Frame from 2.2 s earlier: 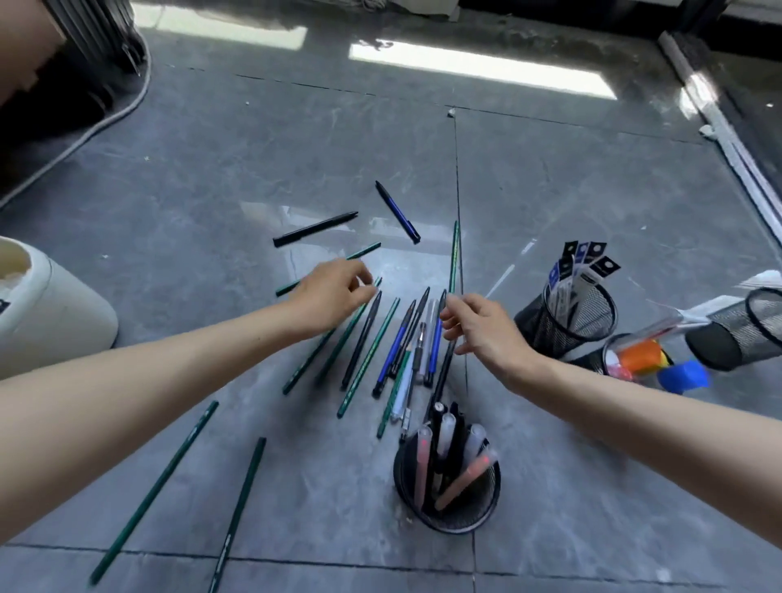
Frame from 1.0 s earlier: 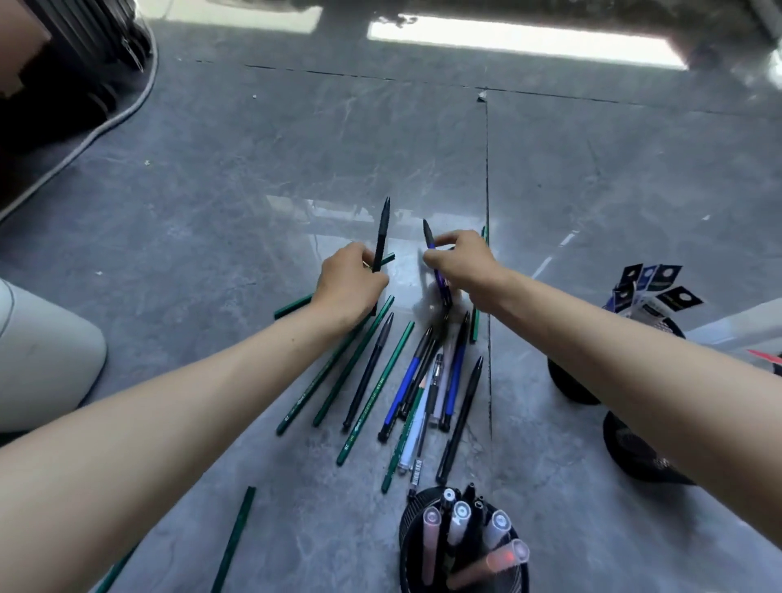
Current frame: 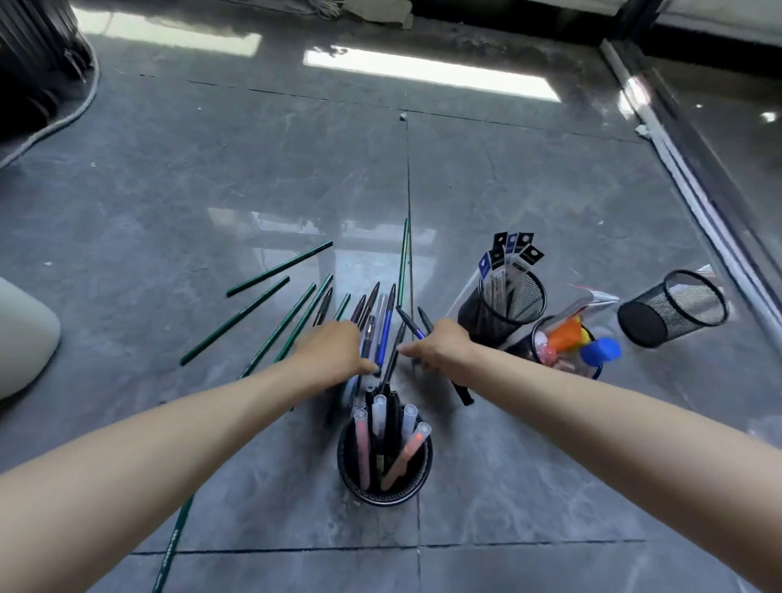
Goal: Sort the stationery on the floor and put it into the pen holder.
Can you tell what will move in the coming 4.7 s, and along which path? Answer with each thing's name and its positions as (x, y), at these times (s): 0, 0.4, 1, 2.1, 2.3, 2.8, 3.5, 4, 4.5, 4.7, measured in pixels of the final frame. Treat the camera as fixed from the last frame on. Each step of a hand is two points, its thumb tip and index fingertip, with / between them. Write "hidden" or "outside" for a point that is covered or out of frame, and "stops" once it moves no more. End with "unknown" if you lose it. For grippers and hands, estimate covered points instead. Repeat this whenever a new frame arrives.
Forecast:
black pen: (445, 355) (425, 351) hidden hidden hidden hidden hidden hidden hidden hidden
blue pen: (422, 337) (406, 333) hidden hidden hidden hidden hidden hidden hidden hidden
clear gel pen: (365, 355) (357, 363) (370, 354) (375, 293) (401, 326) hidden hidden hidden hidden hidden
blue and black pen pair: (362, 318) (362, 318) (362, 318) (362, 318) (362, 318) (341, 323) (343, 327) (366, 311) hidden hidden
black pen: (323, 311) (323, 311) (323, 311) (323, 311) (323, 311) (323, 311) (323, 311) (323, 311) (323, 311) (289, 335)
bunch of black and blue pens: hidden hidden hidden (422, 319) (423, 317) (437, 330) (432, 340) (416, 336) stops
left hand: (375, 361)/(345, 356) (353, 362)/(336, 359) (369, 371)/(352, 375) (386, 290)/(374, 287) (412, 307)/(400, 310) (319, 339)/(325, 345) (333, 328)/(326, 317) (376, 303)/(369, 308) (313, 299)/(319, 304) (291, 332)/(279, 338)
right hand: (394, 350)/(419, 355) (383, 342)/(403, 348) (384, 325)/(408, 331) (404, 277)/(390, 293) (396, 270)/(390, 293) (404, 294)/(412, 308) (402, 310)/(410, 321) (389, 281)/(390, 312) (383, 307)/(389, 315) (380, 305)/(387, 319)

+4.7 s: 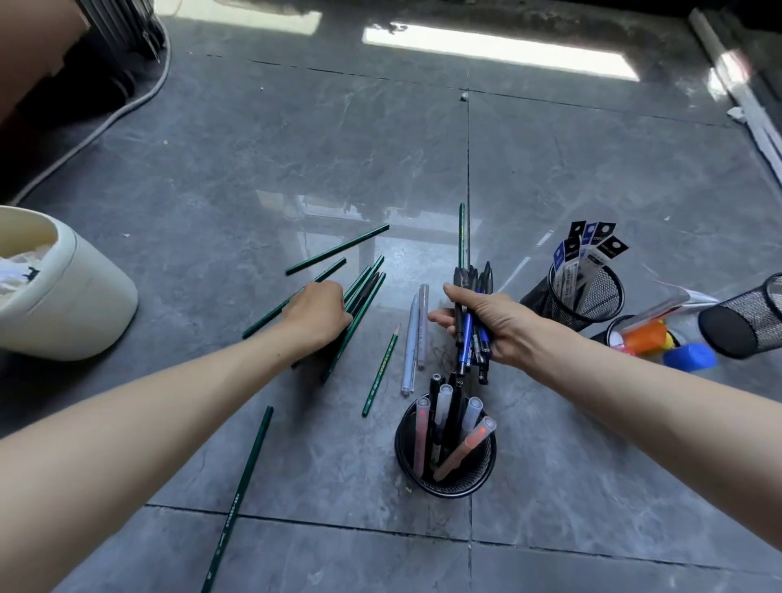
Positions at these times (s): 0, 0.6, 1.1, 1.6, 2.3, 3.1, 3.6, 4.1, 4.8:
black pen: (348, 315) (368, 297) (400, 346) (405, 326) (445, 307) hidden hidden hidden hidden
pale blue translucent pen: (411, 345) (411, 345) (416, 337) (421, 330) (458, 310) hidden hidden hidden hidden
bunch of black and blue pens: (472, 322) (481, 330) (488, 340) (488, 339) (468, 311) (487, 307) (458, 434) (462, 434) (445, 409)
black mesh holder with pens: (445, 447) (445, 447) (445, 447) (445, 447) (445, 447) (445, 447) (426, 454) (434, 445) (451, 429)
left hand: (344, 314)/(333, 319) (363, 312)/(356, 309) (417, 345)/(404, 340) (406, 339)/(399, 335) (453, 311)/(452, 310) (449, 329)/(429, 326) (434, 407)/(428, 418) (447, 429)/(429, 406) (461, 477)/(443, 343)
right hand: (438, 292)/(443, 307) (441, 312)/(451, 317) (445, 313)/(465, 324) (447, 314)/(462, 327) (426, 283)/(429, 299) (434, 292)/(437, 305) (400, 404)/(432, 379) (431, 413)/(450, 380) (521, 330)/(500, 330)

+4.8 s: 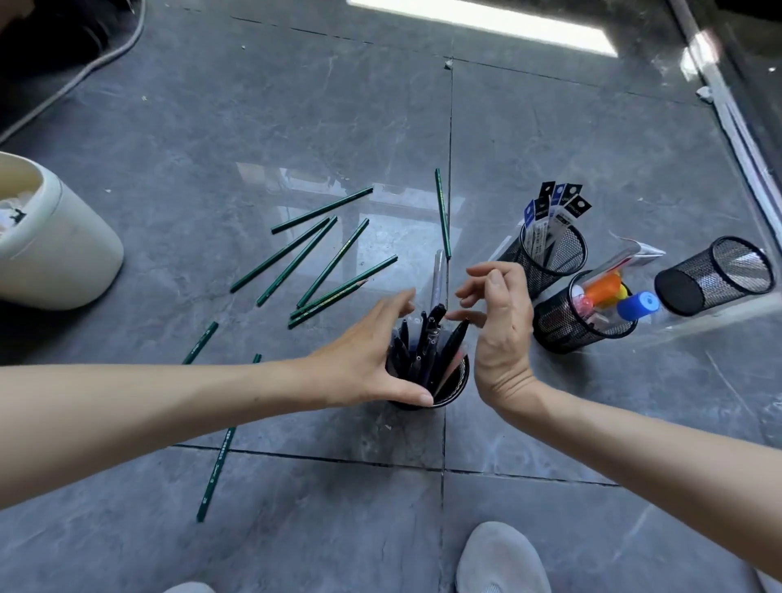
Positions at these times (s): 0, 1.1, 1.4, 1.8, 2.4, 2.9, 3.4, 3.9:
frosted translucent pen: (437, 281) (435, 280) (437, 226) (392, 235) (390, 318) hidden hidden hidden
bunch of black and blue pens: (434, 348) (434, 348) (434, 348) (434, 348) (434, 348) (434, 348) (420, 334) (418, 331)
black mesh holder with pens: (428, 369) (408, 347) (403, 345) stops
left hand: (435, 403)/(421, 290) (383, 313)/(395, 311) (401, 229)/(398, 224) (403, 222)/(383, 240) (403, 305)/(395, 307) (381, 276)/(395, 254) (410, 309)/(421, 300) (368, 312)/(376, 323)
right hand: (490, 268)/(472, 271) (437, 307)/(457, 309) (440, 256)/(446, 250) (438, 243)/(431, 249) (436, 270)/(433, 281) (461, 293)/(439, 288) (438, 289)/(441, 280) (450, 312)/(439, 309)

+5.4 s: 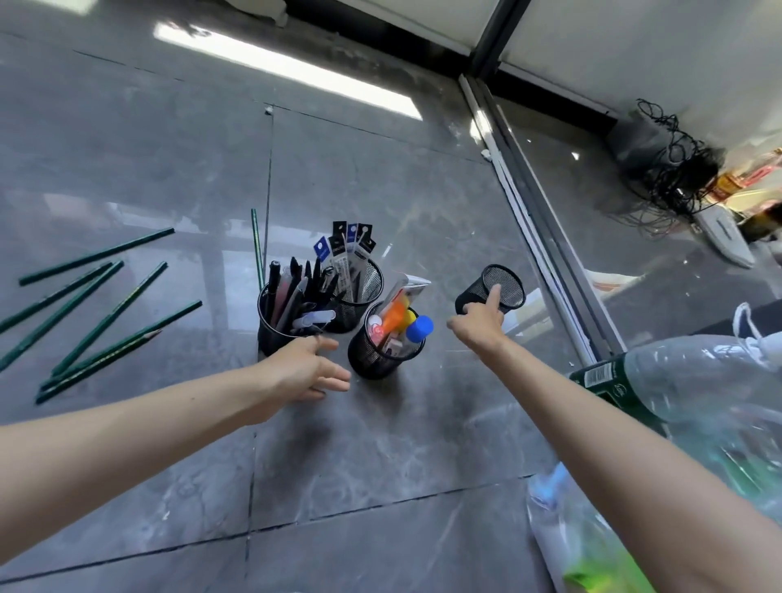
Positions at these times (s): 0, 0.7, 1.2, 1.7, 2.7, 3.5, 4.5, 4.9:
black mesh pen holder: (491, 295) (467, 330) (341, 414) (165, 427) (183, 417) stops
green pencil: (258, 251) (258, 251) (258, 251) (258, 251) (222, 276) (195, 276) hidden hidden
green pencil: (122, 345) (122, 345) (122, 345) (122, 345) (122, 345) (122, 345) (136, 303) hidden
short sharpened green pencil: (98, 367) (98, 367) (98, 367) (98, 367) (98, 367) (98, 367) (117, 308) (96, 295)
left hand: (339, 370)/(339, 346) (284, 365)/(299, 357) (226, 361)/(247, 362) (23, 381)/(52, 379) (68, 267)/(69, 252) (130, 298)/(106, 297) (143, 291)/(130, 320) (140, 270)/(89, 302)
right hand: (451, 324)/(456, 327) (465, 346)/(468, 349) (321, 426)/(329, 431) (121, 424)/(120, 448) (221, 269)/(224, 255) (171, 235)/(169, 260) (117, 259)/(112, 287) (128, 268)/(86, 300)

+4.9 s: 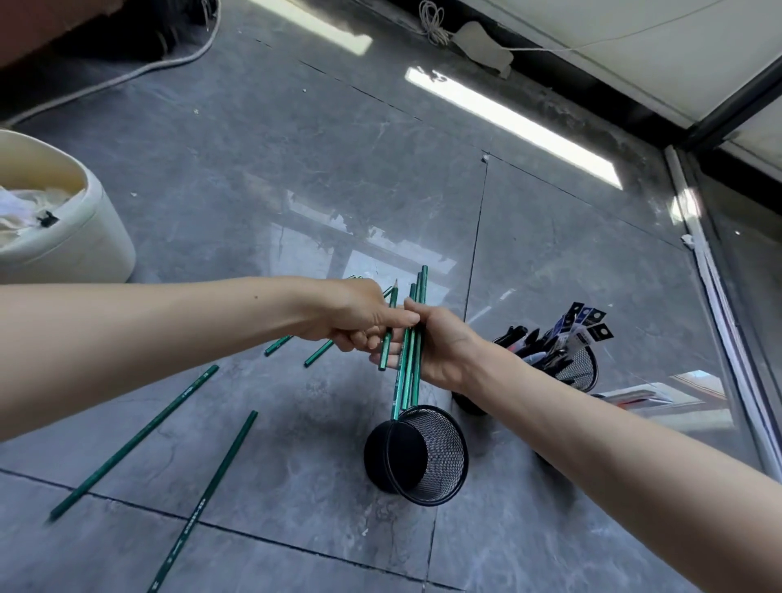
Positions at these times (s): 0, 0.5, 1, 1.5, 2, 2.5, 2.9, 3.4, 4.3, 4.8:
green pencil: (307, 300) (309, 296) (291, 309) (395, 328) hidden hidden hidden hidden hidden hidden
green pencil: (287, 339) (287, 339) (305, 307) (394, 330) hidden hidden hidden hidden hidden hidden
green pencil: (342, 333) (342, 333) (342, 333) (342, 333) (342, 333) (355, 315) (377, 345) hidden hidden hidden
green pencil: (134, 441) (134, 441) (134, 441) (134, 441) (134, 441) (134, 441) (134, 441) (148, 424) (182, 489) (354, 420)
green pencil: (203, 501) (203, 501) (203, 501) (203, 501) (203, 501) (203, 501) (203, 501) (203, 501) (196, 486) (370, 414)
bunch of green pencils: (412, 342) (425, 339) (420, 340) (399, 328) (417, 338) (428, 340) (388, 346) (356, 387) (386, 421) (381, 429)
left hand: (425, 315)/(388, 333) (325, 315)/(300, 288) (309, 314)/(302, 297) (401, 320)/(402, 320) (361, 301)/(340, 301) (354, 327)/(334, 335) (385, 345)/(360, 365) (161, 421)/(137, 409) (205, 473)/(183, 478) (373, 398)/(381, 415)
right hand: (398, 301)/(368, 322) (399, 297)/(401, 314) (397, 297)/(393, 316) (392, 260)/(376, 295) (401, 315)/(399, 319) (400, 291)/(404, 312) (354, 300)/(374, 323) (307, 324)/(332, 349) (342, 356)/(355, 382) (331, 338)/(326, 386)

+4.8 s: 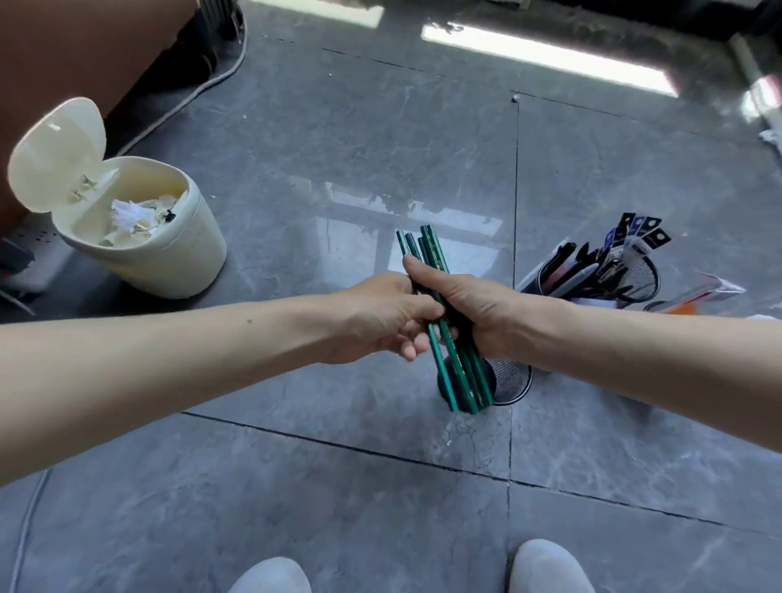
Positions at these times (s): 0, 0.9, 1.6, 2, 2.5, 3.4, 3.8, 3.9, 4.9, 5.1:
black mesh pen holder: (486, 373) (498, 369) (491, 371) (493, 373) (492, 376) (466, 379) stops
bunch of green pencils: (451, 319) (568, 273) (519, 340) (501, 336) (500, 343) (471, 347) stops
white trash bin lid: (56, 154) hidden hidden hidden hidden (59, 144) (105, 185) (112, 191) (144, 193) (144, 193)
left hand: (440, 310)/(450, 324) (542, 337)/(546, 319) (490, 351)/(482, 329) (492, 329)/(494, 318) (468, 356)/(480, 349) (130, 208)/(132, 182) (162, 245)/(149, 171) (182, 256)/(158, 175) (443, 369)/(429, 361) (418, 371)/(444, 374)
right hand: (398, 261)/(400, 304) (504, 266)/(524, 300) (479, 347)/(480, 333) (500, 349)/(493, 313) (556, 317)/(546, 327) (498, 272)/(485, 302) (488, 280)/(473, 308) (487, 281)/(472, 307) (551, 312)/(528, 331) (572, 306)/(558, 313)

